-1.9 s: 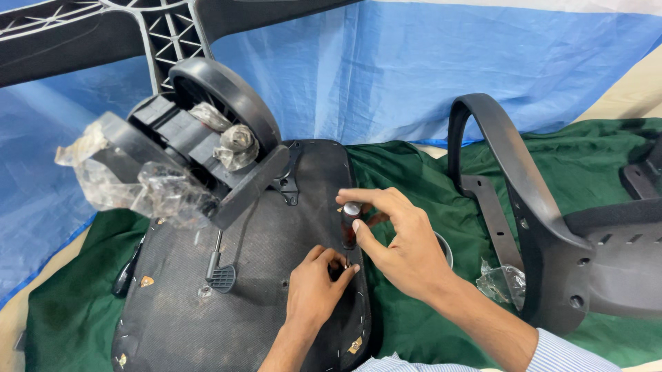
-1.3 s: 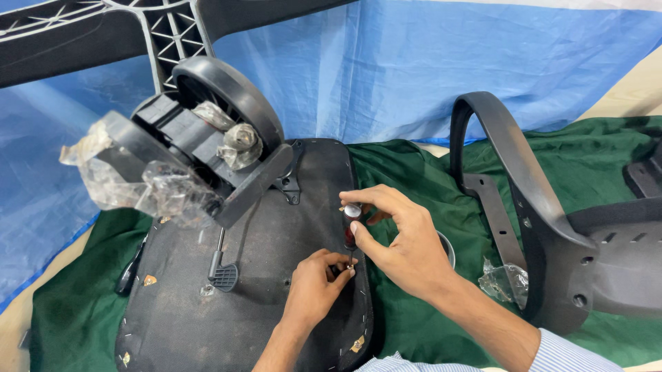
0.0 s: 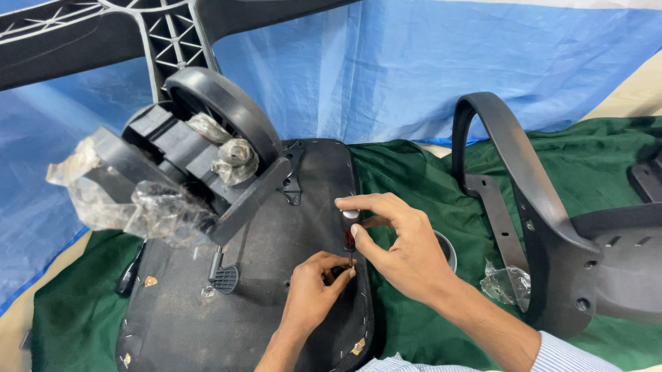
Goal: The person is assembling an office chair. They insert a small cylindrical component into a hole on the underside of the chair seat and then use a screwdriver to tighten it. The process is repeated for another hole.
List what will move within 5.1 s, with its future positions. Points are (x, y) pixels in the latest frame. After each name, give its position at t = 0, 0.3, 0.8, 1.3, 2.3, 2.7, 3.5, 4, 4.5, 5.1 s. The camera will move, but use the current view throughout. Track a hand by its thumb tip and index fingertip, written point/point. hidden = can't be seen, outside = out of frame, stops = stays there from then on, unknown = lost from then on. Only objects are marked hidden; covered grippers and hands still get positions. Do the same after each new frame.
red and black screwdriver: (351, 236) (355, 236) (355, 235) (350, 235) (345, 236) (357, 238) (361, 237) (355, 236) (365, 240) (356, 240)
left hand: (354, 273)/(354, 261) (355, 271)/(351, 263) (358, 270)/(344, 271) (360, 246)/(358, 224) (363, 252)/(362, 225) (362, 255)/(359, 233) (362, 255)/(354, 231) (367, 254)/(364, 237) (364, 256)/(359, 239) (351, 270)/(353, 262)
right hand: (356, 229)/(338, 202) (344, 236)/(342, 218) (346, 237)/(344, 217) (355, 231)/(344, 208) (348, 243)/(347, 202) (342, 251)/(346, 213) (345, 250)/(354, 211) (353, 249)/(348, 210) (346, 250)/(349, 222) (344, 249)/(342, 226)

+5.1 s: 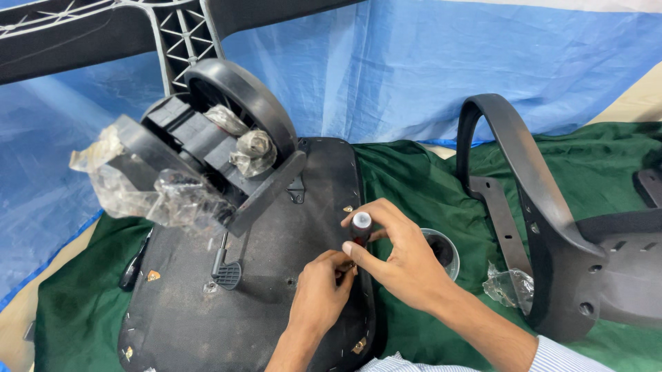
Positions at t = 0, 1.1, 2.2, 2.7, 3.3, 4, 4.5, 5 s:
right hand: (347, 247)/(346, 224) (360, 235)/(354, 191) (370, 239)/(371, 198) (361, 243)/(354, 220) (347, 251)/(341, 220) (351, 236)/(348, 214) (354, 234)/(350, 208) (358, 233)/(346, 198)

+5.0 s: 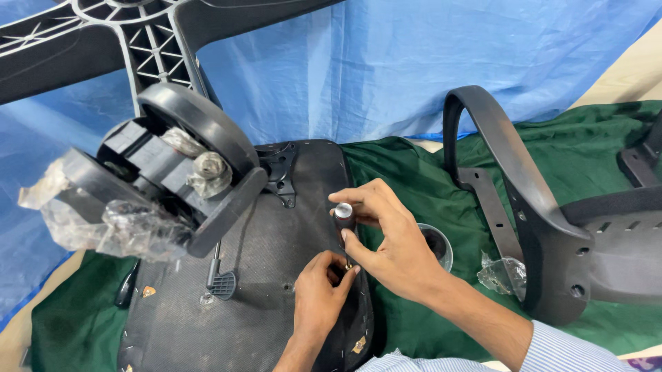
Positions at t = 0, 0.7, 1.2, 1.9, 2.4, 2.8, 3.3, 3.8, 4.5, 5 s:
red and black screwdriver: (345, 227) (347, 225) (346, 232) (345, 234) (341, 225) (350, 226) (381, 222) (427, 195) (420, 212) (395, 257)
small metal screw: (349, 267) (348, 264) hidden hidden (349, 267) (350, 269) (340, 255) hidden hidden hidden
left hand: (357, 269)/(343, 267) (353, 266)/(344, 266) (353, 268)/(344, 264) (348, 268)/(341, 265) (357, 271)/(344, 257) (351, 272)/(347, 261) (342, 254)/(340, 249) (391, 241)/(387, 231) (349, 277)/(351, 267) (352, 340)/(351, 320)
right hand: (347, 235)/(332, 200) (339, 234)/(350, 208) (336, 250)/(337, 226) (336, 254)/(338, 240) (342, 254)/(342, 235) (352, 252)/(335, 222) (369, 237)/(369, 234) (417, 196)/(417, 205) (411, 211)/(406, 213) (395, 257)/(394, 243)

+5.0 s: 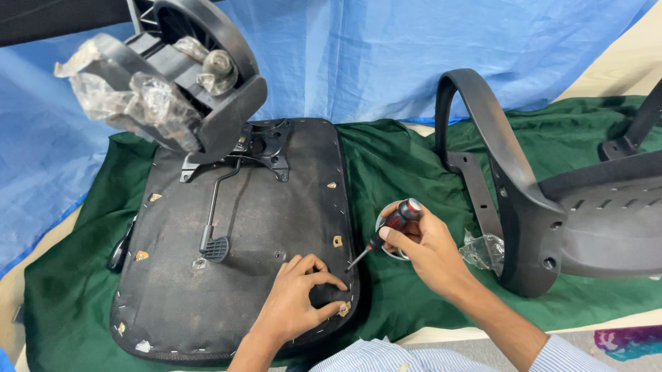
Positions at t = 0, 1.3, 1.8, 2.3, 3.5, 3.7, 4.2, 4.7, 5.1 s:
red and black screwdriver: (385, 231) (381, 266) (374, 280) (365, 268) (357, 263) (360, 271) (350, 251) (350, 250) (362, 269)
small metal screw: (344, 308) (345, 295) (349, 294) (347, 291) (339, 302) (339, 302) hidden hidden hidden
left hand: (341, 310)/(341, 291) (351, 297)/(349, 286) (351, 299)/(350, 284) (350, 297)/(348, 285) (337, 265)/(344, 247) (331, 238)/(341, 217) (353, 241)/(360, 240) (349, 244)/(359, 241) (352, 276)/(375, 256)
right hand: (385, 231)/(385, 219) (382, 275)/(388, 249) (380, 295)/(375, 273) (356, 276)/(366, 260) (352, 252)/(355, 236) (360, 244)/(356, 233) (383, 240)/(358, 232) (350, 273)/(360, 257) (355, 283)/(361, 249)

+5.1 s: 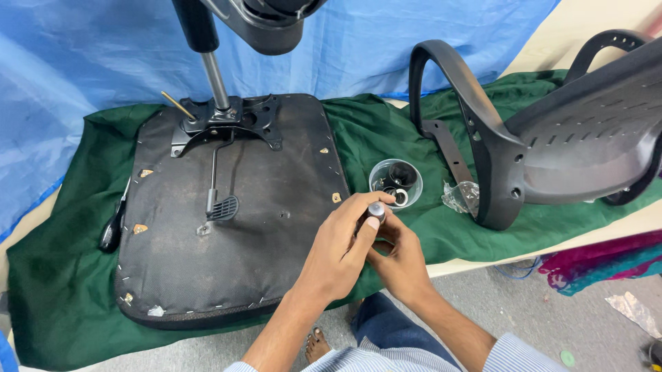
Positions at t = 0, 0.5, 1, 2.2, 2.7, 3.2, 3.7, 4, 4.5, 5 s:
left hand: (372, 218)/(388, 201) (388, 227)/(390, 198) (389, 219)/(372, 200) (387, 225)/(374, 204) (383, 218)/(377, 205) (374, 225)/(372, 202) (382, 241)/(375, 209) (377, 235)/(369, 211) (371, 234)/(361, 214) (365, 238)/(353, 218)
right hand: (358, 244)/(360, 214) (362, 253)/(357, 240) (358, 252)/(357, 241) (358, 258)/(357, 246) (375, 243)/(369, 223) (370, 229)/(379, 208) (374, 221)/(381, 207) (377, 223)/(375, 194) (367, 220)/(369, 192) (365, 221)/(355, 193)

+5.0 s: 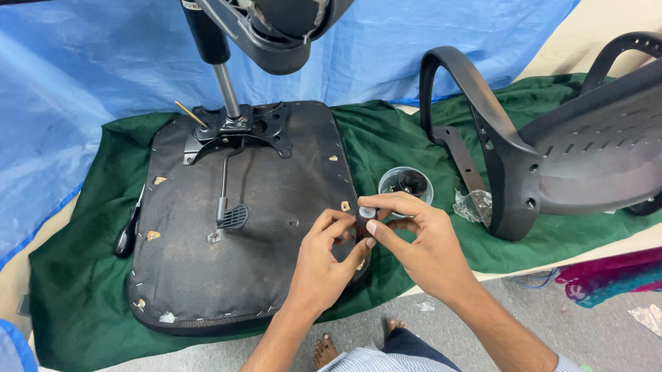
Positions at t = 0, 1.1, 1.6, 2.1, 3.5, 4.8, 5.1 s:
red and black screwdriver: (365, 227) (367, 238) (368, 233) (374, 234) (377, 237) (382, 231) (376, 227)
left hand: (370, 246)/(359, 226) (375, 245)/(364, 232) (374, 241)/(368, 223) (386, 242)/(367, 229) (385, 248)/(374, 234) (375, 251)/(374, 229) (371, 248)/(366, 228)
right hand: (370, 229)/(360, 202) (368, 235)/(359, 221) (378, 233)/(362, 212) (375, 234)/(369, 203) (380, 235)/(374, 216) (388, 206)/(377, 210) (377, 200)/(371, 204)

